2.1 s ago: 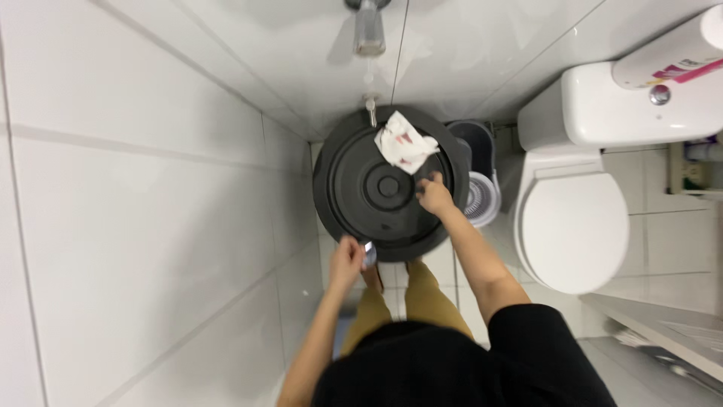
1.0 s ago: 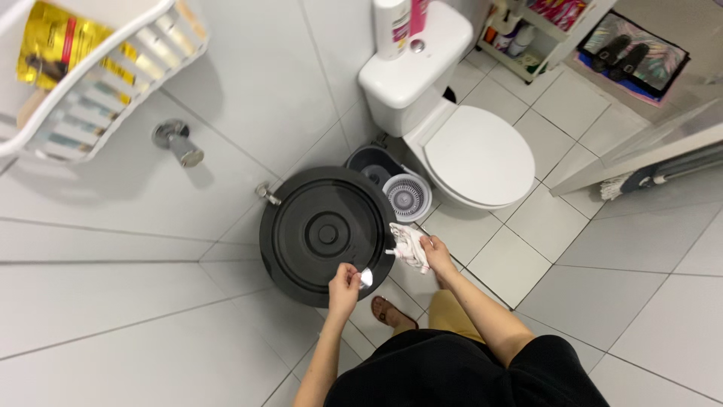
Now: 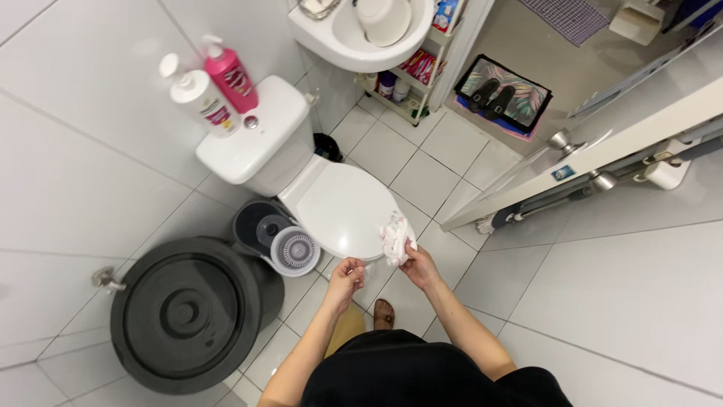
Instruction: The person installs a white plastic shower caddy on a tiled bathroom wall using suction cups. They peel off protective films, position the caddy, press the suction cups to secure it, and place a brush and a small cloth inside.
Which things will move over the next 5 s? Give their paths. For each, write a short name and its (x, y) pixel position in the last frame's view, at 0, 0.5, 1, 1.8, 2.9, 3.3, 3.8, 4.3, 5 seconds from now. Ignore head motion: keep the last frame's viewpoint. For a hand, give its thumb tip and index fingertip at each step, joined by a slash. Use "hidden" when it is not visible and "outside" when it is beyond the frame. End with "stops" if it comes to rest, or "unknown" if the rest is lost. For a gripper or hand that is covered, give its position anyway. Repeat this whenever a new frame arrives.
white cloth with red print: (396, 239) (418, 194) (441, 169) (513, 84) outside outside hidden hidden hidden
clear protective film: (369, 271) hidden hidden hidden outside (579, 4) (489, 51) (457, 103) (424, 143)
left hand: (363, 265)/(364, 264) (384, 207)/(382, 208) (444, 167)/(439, 168) (513, 65)/(513, 62) outside (570, 6)/outside (480, 51)/(472, 52) (452, 99)/(449, 102) (417, 145)/(418, 148)
right hand: (402, 237)/(395, 234) (434, 193)/(419, 191) (439, 187)/(434, 173) (519, 99)/(526, 89) outside outside (496, 36)/(492, 34) (462, 100)/(459, 104) (417, 139)/(418, 144)

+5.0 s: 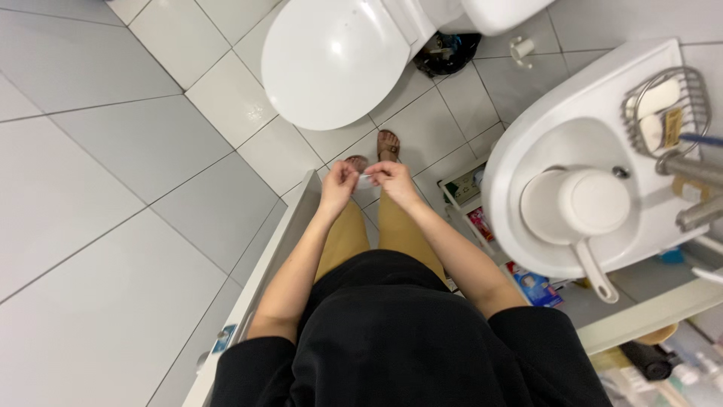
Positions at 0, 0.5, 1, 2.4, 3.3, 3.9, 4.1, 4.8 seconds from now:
clear protective film: (363, 180) (373, 122) (361, 94) (338, 90) (368, 90) (386, 90) (389, 110) (417, 97)
left hand: (359, 170)/(355, 170) (368, 135)/(366, 132) (345, 106)/(345, 106) (330, 97)/(329, 96) (364, 92)/(362, 91) (383, 103)/(380, 102) (385, 106)/(383, 105) (387, 106)/(386, 106)
right hand: (376, 172)/(368, 170) (383, 123)/(376, 118) (372, 90)/(367, 89) (345, 88)/(342, 85) (375, 87)/(376, 83) (393, 92)/(394, 90) (398, 105)/(395, 102) (421, 102)/(424, 99)

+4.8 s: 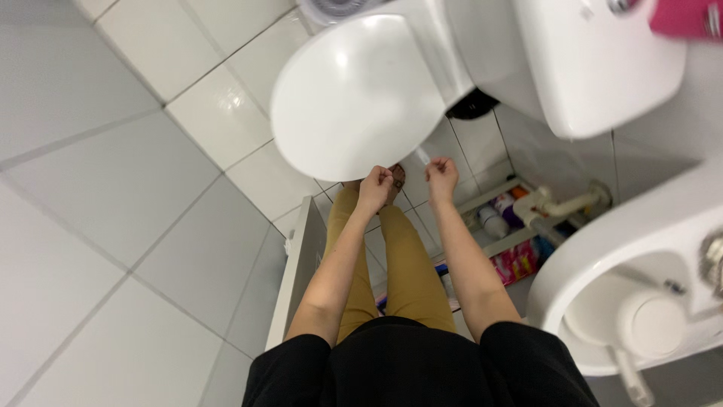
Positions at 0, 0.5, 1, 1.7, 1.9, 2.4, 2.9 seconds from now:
clear protective film: (424, 156) (458, 118) hidden hidden hidden hidden hidden
left hand: (393, 173)/(391, 171) (414, 157)/(414, 155) (423, 174)/(423, 173) (562, 199)/(550, 204) (632, 281)/(622, 275) outside outside
right hand: (429, 162)/(432, 159) (464, 118)/(468, 110) (424, 157)/(423, 152) (698, 193)/(702, 184) outside outside outside

